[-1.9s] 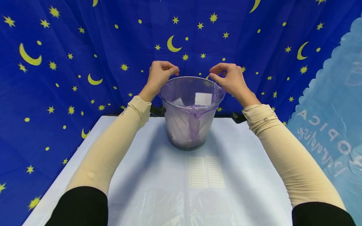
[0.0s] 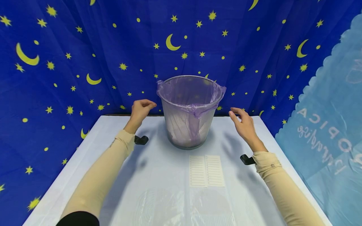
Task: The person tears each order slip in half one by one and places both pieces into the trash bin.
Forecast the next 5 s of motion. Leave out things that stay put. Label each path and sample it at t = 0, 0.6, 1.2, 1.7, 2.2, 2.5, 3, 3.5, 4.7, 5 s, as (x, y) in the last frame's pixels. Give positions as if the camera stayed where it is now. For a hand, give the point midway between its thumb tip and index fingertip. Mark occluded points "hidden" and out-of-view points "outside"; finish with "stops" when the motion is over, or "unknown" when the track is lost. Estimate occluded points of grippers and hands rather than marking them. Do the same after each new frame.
white lined order slip: (198, 171) (198, 171) (198, 171) (198, 171) (198, 171) (198, 171) (198, 171) (198, 171) (198, 167) (197, 163)
left hand: (154, 104) (155, 117) (158, 127) (157, 134) (157, 136) (157, 137) (164, 142) (178, 149) (185, 154) (189, 159)
right hand: (229, 110) (226, 125) (224, 133) (224, 137) (225, 139) (224, 141) (219, 144) (206, 150) (201, 164) (201, 160)

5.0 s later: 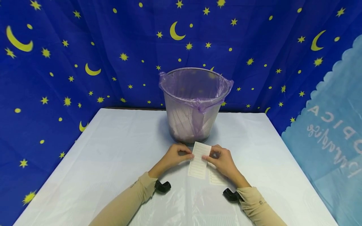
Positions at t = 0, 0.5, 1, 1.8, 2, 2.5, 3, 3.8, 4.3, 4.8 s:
white lined order slip: (199, 161) (194, 159) (193, 163) (194, 169) (194, 171) (194, 170) (195, 164) (196, 150) (198, 141) (198, 133)
left hand: (191, 156) (190, 154) (192, 157) (193, 159) (194, 160) (194, 160) (195, 154) (196, 141) (198, 132) (198, 122)
right hand: (204, 158) (198, 159) (194, 163) (196, 163) (195, 163) (196, 162) (196, 156) (197, 142) (199, 133) (200, 123)

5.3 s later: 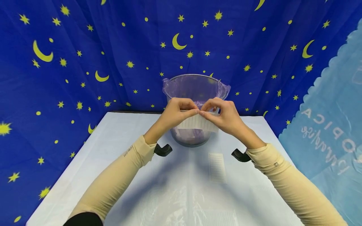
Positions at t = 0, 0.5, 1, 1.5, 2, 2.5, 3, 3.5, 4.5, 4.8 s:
white lined order slip: (198, 122) (199, 109) (201, 92) (201, 87) (199, 77) (198, 76) (200, 74) (203, 77) hidden hidden
left hand: (197, 112) (199, 98) (202, 79) (200, 73) (199, 64) (197, 63) (195, 70) (194, 70) (173, 62) (160, 64)
right hand: (200, 113) (201, 98) (204, 80) (203, 74) (200, 64) (200, 64) (200, 62) (206, 58) (222, 64) (233, 68)

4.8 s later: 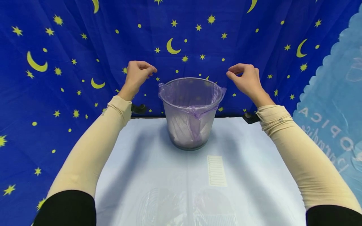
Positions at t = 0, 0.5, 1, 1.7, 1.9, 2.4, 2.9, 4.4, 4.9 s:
white lined order slip: (217, 171) (217, 171) (217, 171) (217, 171) (217, 171) (217, 171) (217, 171) (215, 172) (208, 175)
left hand: (154, 69) (149, 81) (152, 99) (155, 120) (156, 126) (157, 138) (158, 142) (176, 152) (179, 154)
right hand: (227, 70) (230, 82) (228, 102) (221, 127) (218, 135) (217, 143) (213, 147) (208, 159) (201, 162)

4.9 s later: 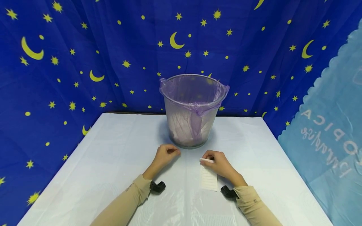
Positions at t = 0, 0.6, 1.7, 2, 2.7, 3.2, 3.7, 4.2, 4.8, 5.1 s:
white lined order slip: (209, 175) (200, 173) (191, 171) (192, 172) (193, 173) (192, 174) (192, 173) (190, 165) (192, 154) (193, 148)
left hand: (179, 153) (192, 164) (190, 161) (190, 162) (191, 164) (191, 164) (191, 162) (191, 157) (193, 145) (194, 139)
right hand: (201, 161) (195, 158) (191, 163) (191, 164) (192, 165) (192, 165) (192, 163) (191, 158) (194, 146) (195, 140)

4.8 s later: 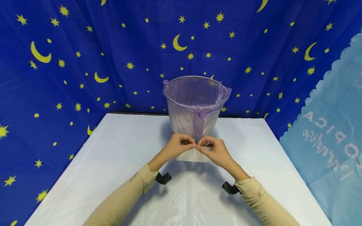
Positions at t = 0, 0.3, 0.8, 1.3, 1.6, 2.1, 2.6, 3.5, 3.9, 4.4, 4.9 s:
white lined order slip: (195, 154) (196, 149) (196, 139) (197, 128) (198, 121) (202, 107) (202, 96) (200, 83) (199, 82) (200, 83) (196, 83)
left hand: (195, 146) (196, 140) (197, 130) (198, 118) (199, 110) (203, 95) (204, 83) (200, 71) (199, 70) (199, 73) (197, 76)
right hand: (196, 147) (197, 141) (199, 131) (199, 119) (201, 112) (205, 96) (205, 84) (201, 71) (201, 70) (202, 73) (197, 78)

